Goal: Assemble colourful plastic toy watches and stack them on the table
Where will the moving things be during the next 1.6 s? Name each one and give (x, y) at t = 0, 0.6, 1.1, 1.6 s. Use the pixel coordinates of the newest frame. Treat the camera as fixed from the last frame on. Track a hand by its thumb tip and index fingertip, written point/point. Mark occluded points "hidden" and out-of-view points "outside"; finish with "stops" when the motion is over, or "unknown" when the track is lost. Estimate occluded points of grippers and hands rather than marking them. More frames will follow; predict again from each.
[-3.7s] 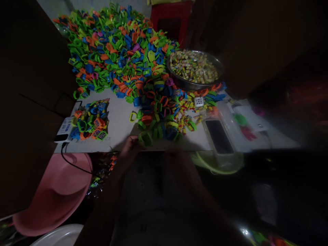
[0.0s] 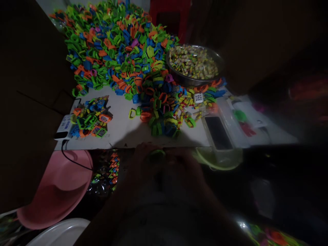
green toy watch: (156, 156) (153, 159) (148, 163) hidden
left hand: (164, 161)/(160, 150) (162, 163)/(158, 153) (159, 165)/(156, 164) unknown

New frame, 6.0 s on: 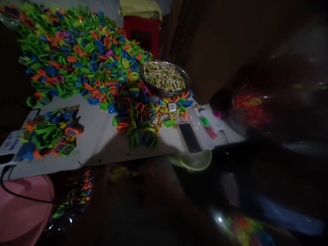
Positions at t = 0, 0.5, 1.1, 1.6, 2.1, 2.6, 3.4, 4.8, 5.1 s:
green toy watch: hidden hidden (134, 138) (134, 138) (128, 149) (131, 166) (129, 172) hidden hidden
green toy watch: hidden hidden hidden hidden hidden (129, 146) (129, 146) (132, 155) (132, 169)
right hand: (141, 182)/(138, 173) (176, 146)/(179, 139) (162, 139)/(157, 135) (164, 138)/(166, 136) (144, 155)/(141, 151) (146, 162)/(139, 159) (144, 173)/(136, 167) (149, 161)/(145, 156) (140, 186)/(131, 179)

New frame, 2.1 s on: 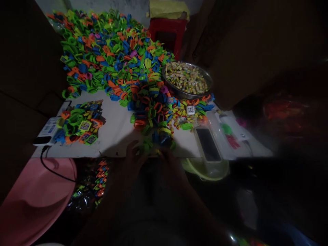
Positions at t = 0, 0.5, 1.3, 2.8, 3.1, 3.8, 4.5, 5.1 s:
green toy watch: (146, 146) (148, 163) (146, 169) hidden hidden hidden hidden hidden
green toy watch: hidden (147, 143) (147, 143) (149, 152) (150, 166) (146, 179) (148, 177) (144, 168)
left hand: (145, 152)/(139, 142) (155, 165)/(154, 155) (154, 170)/(152, 158) (151, 155)/(149, 150) (152, 166)/(148, 156) (155, 181)/(156, 165) (156, 180)/(154, 163) (152, 169)/(152, 159)
right hand: (160, 154)/(157, 150) (162, 161)/(156, 157) (159, 171)/(152, 164) (165, 161)/(161, 156) (156, 184)/(147, 175) (165, 177)/(165, 174) (164, 179)/(159, 178) (155, 173)/(156, 168)

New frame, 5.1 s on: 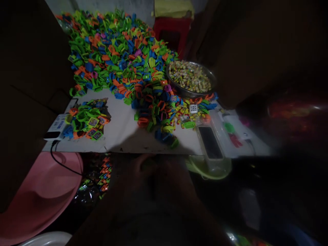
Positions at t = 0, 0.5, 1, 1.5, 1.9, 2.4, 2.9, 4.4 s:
green toy watch: (149, 163) (132, 144) (117, 127) stops
green toy watch: hidden hidden hidden (148, 135) (150, 155) (148, 162) (149, 165) hidden
left hand: (156, 163)/(156, 154) (114, 115)/(107, 106) (148, 127)/(148, 124) (150, 141)/(149, 141) (148, 157)/(149, 145) (157, 167)/(154, 153) (155, 166)/(152, 156) (136, 132)/(129, 123)
right hand: (159, 168)/(159, 163) (179, 134)/(172, 128) (186, 133)/(187, 132) (168, 153)/(165, 149) (158, 174)/(149, 170) (165, 164)/(159, 150) (165, 168)/(160, 169) (184, 106)/(184, 104)

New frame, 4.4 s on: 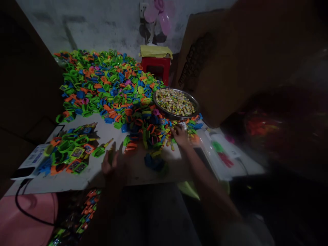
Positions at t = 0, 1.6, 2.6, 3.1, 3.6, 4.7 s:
orange toy watch: (131, 147) (139, 149) (130, 175) (161, 194) (165, 190) (157, 205)
left hand: (125, 160)/(118, 149) (142, 147)/(138, 139) (123, 166)/(130, 169) (165, 189)/(167, 198) (167, 183)/(169, 187) (166, 222)/(160, 198)
right hand: (172, 128)/(172, 126) (176, 142)/(172, 139) (176, 168)/(175, 162) (177, 176)/(175, 176) (180, 174)/(178, 173) (174, 207)/(170, 196)

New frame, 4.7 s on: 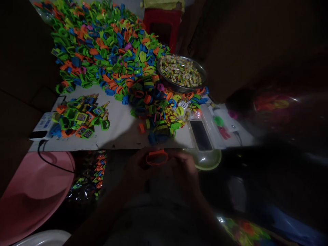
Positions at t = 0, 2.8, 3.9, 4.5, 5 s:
orange toy watch: (157, 158) (146, 151) (144, 158) (143, 158) (142, 156)
left hand: (164, 167)/(160, 152) (158, 155)/(150, 145) (160, 169)/(145, 157) (158, 165)/(145, 154) (149, 151)/(146, 152)
right hand: (172, 160)/(168, 154) (160, 152)/(158, 148) (160, 163)/(158, 161) (155, 168)/(152, 164) (150, 162)/(152, 160)

